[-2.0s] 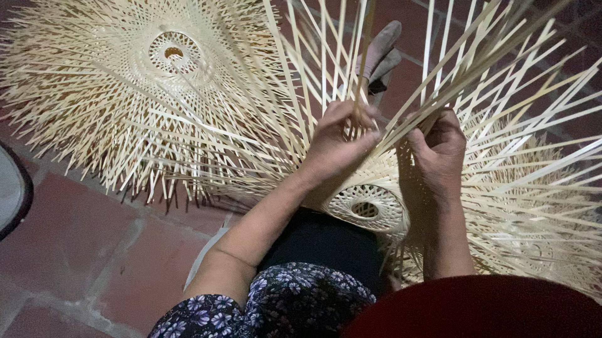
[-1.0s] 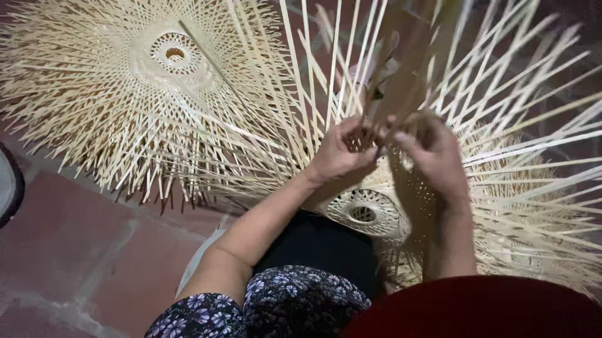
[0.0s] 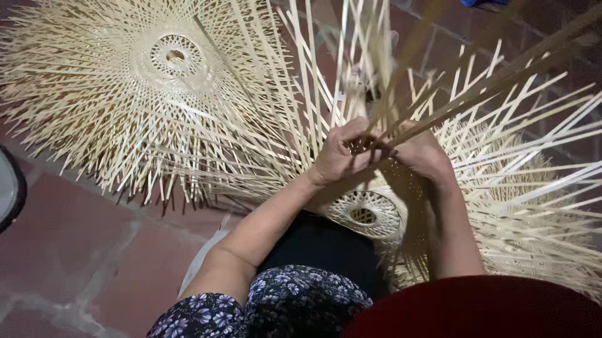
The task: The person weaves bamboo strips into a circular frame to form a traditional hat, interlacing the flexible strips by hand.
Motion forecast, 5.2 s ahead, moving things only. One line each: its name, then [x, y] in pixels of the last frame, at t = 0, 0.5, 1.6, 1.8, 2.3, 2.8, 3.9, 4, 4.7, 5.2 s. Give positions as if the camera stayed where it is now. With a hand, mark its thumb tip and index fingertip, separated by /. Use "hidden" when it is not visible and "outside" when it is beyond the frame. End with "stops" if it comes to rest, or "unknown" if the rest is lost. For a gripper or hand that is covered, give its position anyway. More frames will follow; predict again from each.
left hand: [381, 153]/[381, 146] [390, 134]/[389, 116] [377, 129]/[375, 123] [378, 140]/[388, 136] [383, 137]/[379, 105] [383, 143]/[382, 125] [390, 140]/[393, 125] [387, 139]/[389, 133] [396, 146]/[398, 143] [401, 142]/[408, 137]
right hand: [370, 137]/[382, 117] [426, 152]/[423, 143] [442, 129]/[421, 131] [389, 137]/[384, 119] [405, 144]/[412, 140] [402, 152]/[400, 144] [421, 142]/[422, 138] [409, 134]/[412, 131] [397, 121]/[404, 109] [406, 131]/[412, 120]

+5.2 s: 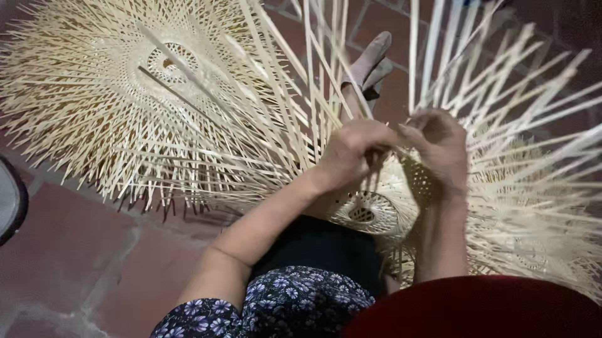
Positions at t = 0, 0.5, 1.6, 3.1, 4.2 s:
left hand: [397, 142]/[403, 137] [392, 152]/[393, 135] [383, 140]/[392, 127] [398, 156]/[402, 151] [392, 141]/[401, 141]
right hand: [402, 131]/[407, 119] [428, 147]/[435, 139] [424, 132]/[430, 130] [404, 146]/[410, 139] [399, 133]/[404, 119]

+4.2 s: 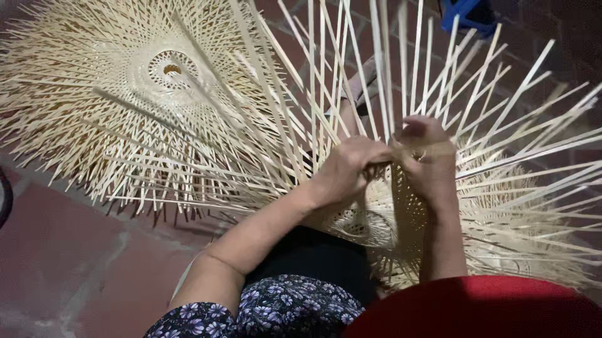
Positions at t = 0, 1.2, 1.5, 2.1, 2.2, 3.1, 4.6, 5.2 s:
partly woven bamboo hat with long loose strips: [369, 218] [369, 219] [366, 216] [368, 221] [368, 219] [379, 202] [369, 202] [364, 208]
left hand: [387, 153]/[396, 153] [393, 173]/[395, 164] [379, 153]/[374, 135] [382, 169]/[380, 169] [380, 166]/[379, 166] [371, 135]/[366, 121] [372, 154]/[373, 151] [384, 175]/[381, 171]
right hand: [394, 145]/[399, 132] [385, 137]/[387, 128] [414, 156]/[417, 148] [372, 143]/[375, 134] [375, 146]/[377, 140] [419, 124]/[419, 112] [405, 135]/[410, 133] [375, 155]/[391, 136]

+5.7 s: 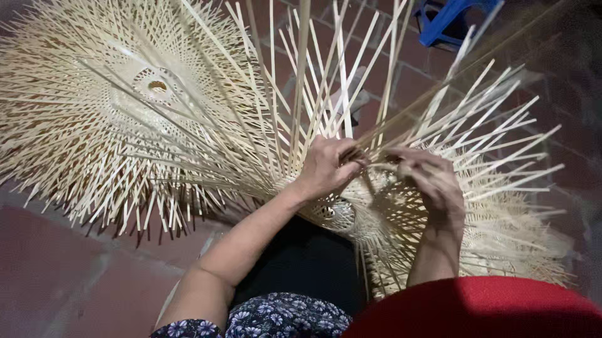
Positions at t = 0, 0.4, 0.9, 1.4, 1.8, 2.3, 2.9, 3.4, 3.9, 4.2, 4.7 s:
left hand: [360, 162]/[356, 164] [371, 177]/[370, 170] [366, 166]/[367, 166] [368, 165]/[376, 150] [357, 157]/[338, 111] [372, 170]/[359, 144] [374, 172]/[373, 167] [365, 168]/[363, 162] [379, 177]/[375, 166] [373, 167]/[368, 160] [382, 175]/[378, 171]
right hand: [424, 179]/[407, 159] [385, 147]/[387, 141] [382, 160]/[380, 151] [384, 145]/[392, 131] [393, 140]/[393, 137] [404, 147]/[396, 140] [382, 160]/[385, 144] [414, 160]/[408, 156] [397, 151]/[408, 148] [406, 150]/[408, 147] [378, 155]/[382, 145]

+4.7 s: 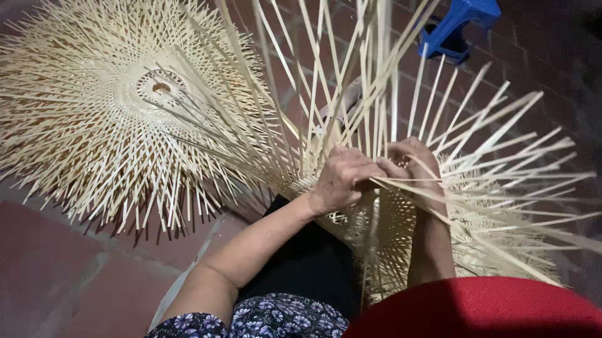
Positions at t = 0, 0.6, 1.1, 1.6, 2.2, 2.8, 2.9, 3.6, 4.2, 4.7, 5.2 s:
left hand: [384, 181]/[381, 177] [381, 180]/[381, 168] [386, 181]/[383, 176] [376, 175]/[376, 169] [387, 178]/[385, 171] [388, 186]/[389, 177] [382, 175]/[377, 171] [385, 183]/[384, 179] [387, 194]/[388, 178] [374, 168]/[376, 171] [372, 167]/[360, 125]
right hand: [381, 162]/[385, 152] [401, 144]/[410, 130] [381, 160]/[387, 153] [418, 156]/[408, 151] [393, 161]/[393, 148] [382, 164]/[386, 157] [405, 173]/[402, 166] [397, 148]/[403, 146] [390, 163]/[392, 159] [436, 180]/[426, 171] [416, 147]/[426, 142]

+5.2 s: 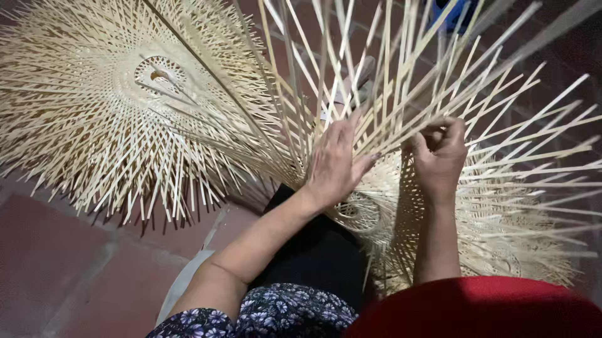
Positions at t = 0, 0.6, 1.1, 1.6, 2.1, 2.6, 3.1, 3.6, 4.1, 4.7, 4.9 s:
left hand: [371, 156]/[358, 113] [385, 170]/[375, 154] [379, 160]/[379, 153] [374, 158]/[373, 148] [371, 167]/[381, 160] [387, 168]/[385, 159] [380, 156]/[374, 156] [388, 172]/[389, 164] [385, 173]/[387, 158] [384, 154]/[372, 157] [391, 171]/[382, 166]
right hand: [417, 134]/[428, 128] [415, 142]/[410, 139] [406, 148]/[408, 143] [439, 175]/[426, 165] [414, 133]/[416, 132] [396, 156]/[385, 137] [440, 173]/[428, 165] [399, 149]/[415, 122] [385, 159]/[384, 144] [431, 174]/[427, 168] [414, 133]/[410, 133]

